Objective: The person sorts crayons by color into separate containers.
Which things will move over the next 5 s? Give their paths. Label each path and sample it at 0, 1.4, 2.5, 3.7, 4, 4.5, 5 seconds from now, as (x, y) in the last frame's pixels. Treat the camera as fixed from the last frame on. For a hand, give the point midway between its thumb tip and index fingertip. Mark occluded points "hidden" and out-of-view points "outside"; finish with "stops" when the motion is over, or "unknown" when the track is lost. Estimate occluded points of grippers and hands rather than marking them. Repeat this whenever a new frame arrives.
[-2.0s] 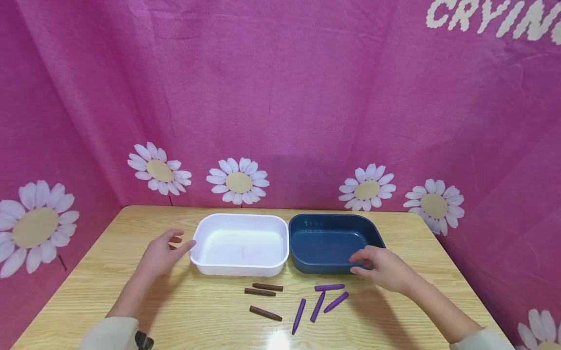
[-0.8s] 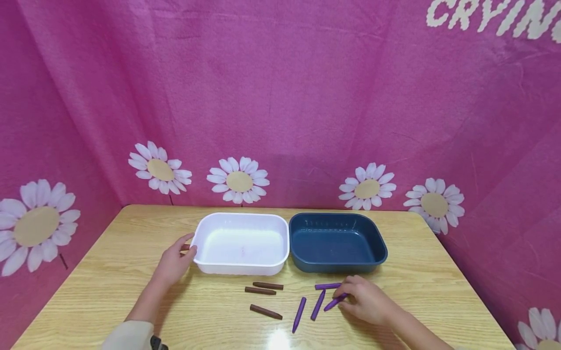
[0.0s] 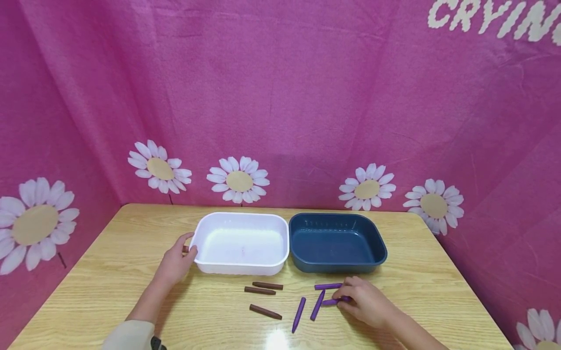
purple crayon: (334, 301) (315, 276) (281, 256) (273, 262) stops
right hand: (337, 298) (316, 273) (286, 254) (270, 246) (274, 244) (284, 244) (289, 254)

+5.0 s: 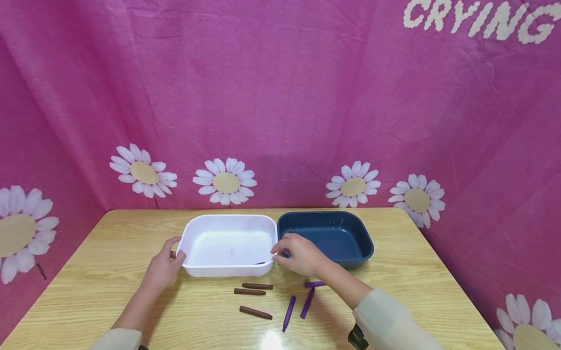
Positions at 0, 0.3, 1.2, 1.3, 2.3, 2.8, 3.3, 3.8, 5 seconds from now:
right hand: (277, 253) (283, 258) (307, 274) (309, 277) (325, 281) (325, 280) stops

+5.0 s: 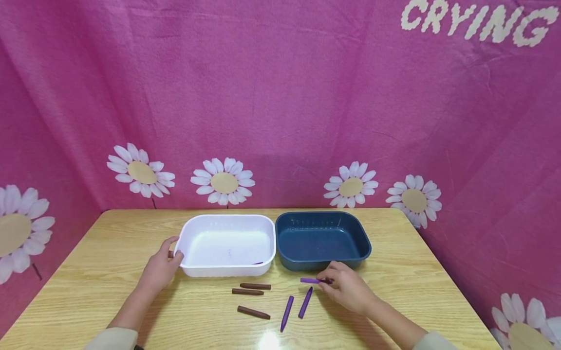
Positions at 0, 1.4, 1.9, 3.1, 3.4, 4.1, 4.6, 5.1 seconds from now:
purple crayon: (315, 281) (307, 273) (304, 269) (288, 256) (283, 253) (274, 248) (268, 246) (262, 246)
right hand: (320, 278) (313, 271) (309, 266) (293, 255) (289, 251) (280, 247) (275, 245) (269, 244)

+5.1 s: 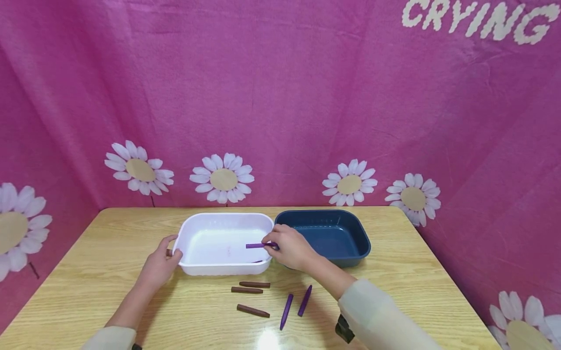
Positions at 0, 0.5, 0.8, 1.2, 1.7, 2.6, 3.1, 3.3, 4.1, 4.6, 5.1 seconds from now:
right hand: (268, 243) (263, 244) (260, 244) (260, 244) (264, 244) (279, 244) (285, 251) (288, 254) (298, 265) (305, 274) (309, 280)

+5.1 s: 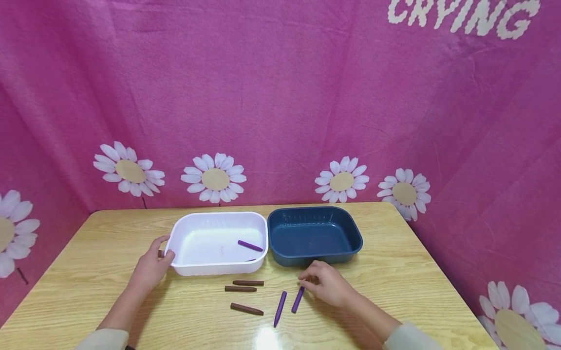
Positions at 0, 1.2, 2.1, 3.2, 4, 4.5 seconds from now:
purple crayon: (299, 297) (299, 299) (301, 298) (289, 281) (282, 270) (276, 265)
right hand: (303, 277) (300, 287) (304, 292) (294, 277) (287, 267) (282, 263)

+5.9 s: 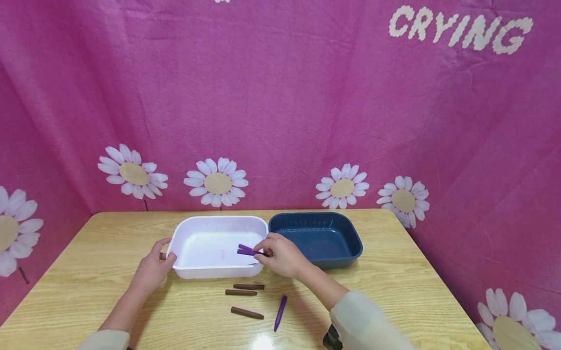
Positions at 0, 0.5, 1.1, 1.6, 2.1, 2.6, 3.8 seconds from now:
purple crayon: (252, 253) (247, 252) (239, 254) (246, 255) stops
right hand: (259, 252) (253, 250) (247, 251) (249, 249) (259, 247) (268, 249) (281, 268)

